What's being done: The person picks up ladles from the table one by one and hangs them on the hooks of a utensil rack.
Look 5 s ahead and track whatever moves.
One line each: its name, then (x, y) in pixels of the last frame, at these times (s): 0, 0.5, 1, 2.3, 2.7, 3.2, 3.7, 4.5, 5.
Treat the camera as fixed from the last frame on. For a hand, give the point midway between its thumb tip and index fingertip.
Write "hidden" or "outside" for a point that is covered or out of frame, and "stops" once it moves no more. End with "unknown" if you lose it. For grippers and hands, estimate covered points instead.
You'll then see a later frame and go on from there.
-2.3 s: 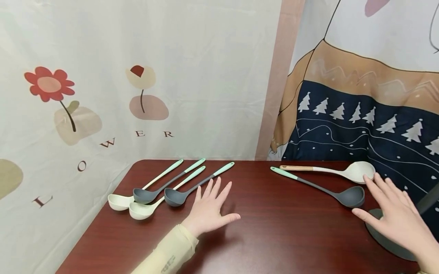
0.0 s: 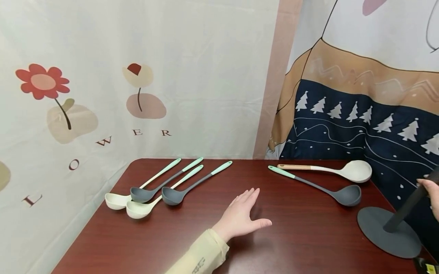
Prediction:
dark gray utensil rack: (414, 199) (399, 168) (362, 150) (268, 138) (260, 139) (256, 139) (250, 141) stops
left hand: (259, 205) (264, 199) (266, 196) (259, 170) (254, 170) (250, 170) stops
right hand: (414, 180) (382, 171) (342, 162) (256, 147) (250, 148) (245, 148) (242, 151) (264, 153) (278, 161)

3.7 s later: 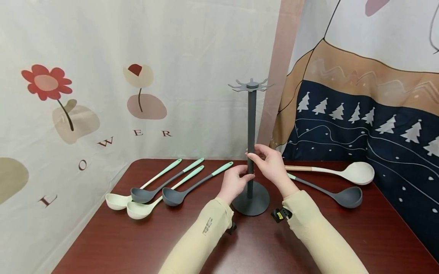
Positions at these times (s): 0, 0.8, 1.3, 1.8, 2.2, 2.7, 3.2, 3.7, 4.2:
right hand: (243, 152) (265, 154) (279, 163) (289, 168) (294, 174) (298, 180) (299, 184) (302, 186) (307, 187)

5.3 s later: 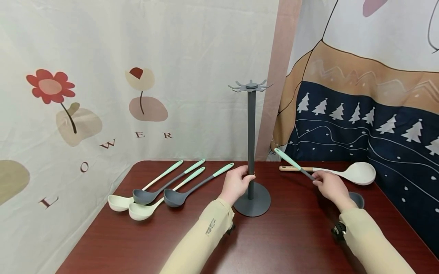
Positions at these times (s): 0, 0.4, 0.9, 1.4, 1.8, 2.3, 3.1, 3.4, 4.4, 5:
gray ladle with mint handle: (317, 181) (315, 175) (310, 162) (307, 151) (305, 141) (296, 133) (286, 134) (283, 134) (272, 136) (262, 136)
right hand: (308, 181) (307, 174) (306, 164) (302, 154) (299, 145) (290, 139) (281, 140) (278, 141) (265, 143) (272, 143)

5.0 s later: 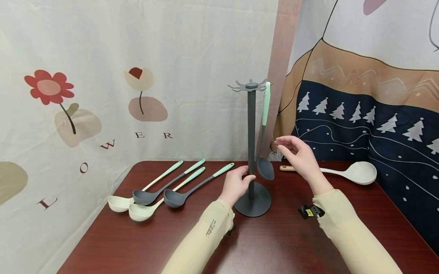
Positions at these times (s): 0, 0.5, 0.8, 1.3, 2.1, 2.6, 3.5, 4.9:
right hand: (272, 143) (287, 147) (296, 149) (301, 154) (301, 161) (305, 165) (310, 170) (314, 173)

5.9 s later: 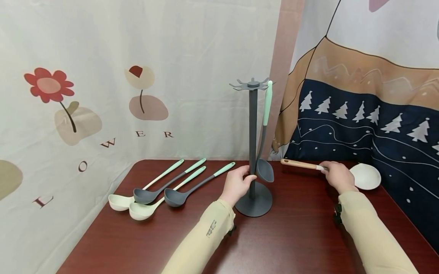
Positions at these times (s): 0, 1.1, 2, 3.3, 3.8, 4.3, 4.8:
white ladle with wooden handle: (333, 170) (323, 161) (307, 150) (295, 138) (284, 139) (278, 141) (276, 142)
right hand: (317, 169) (312, 156) (300, 149) (286, 140) (276, 141) (270, 143) (267, 145)

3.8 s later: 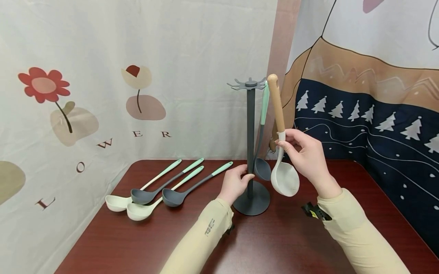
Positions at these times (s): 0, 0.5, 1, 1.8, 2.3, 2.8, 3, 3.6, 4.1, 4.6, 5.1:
gray ladle with mint handle: (261, 134) (261, 134) (261, 134) (261, 134) (261, 134) (264, 133) (263, 131) (253, 126) (252, 125) (249, 126) (247, 129)
white ladle with wooden handle: (282, 138) (276, 140) (274, 141) (270, 142) (270, 141) (278, 140) (279, 138) (269, 131) (268, 128) stops
right hand: (274, 140) (268, 142) (265, 144) (263, 144) (263, 144) (270, 139) (278, 136) (288, 142) (288, 145) (286, 144) (282, 139)

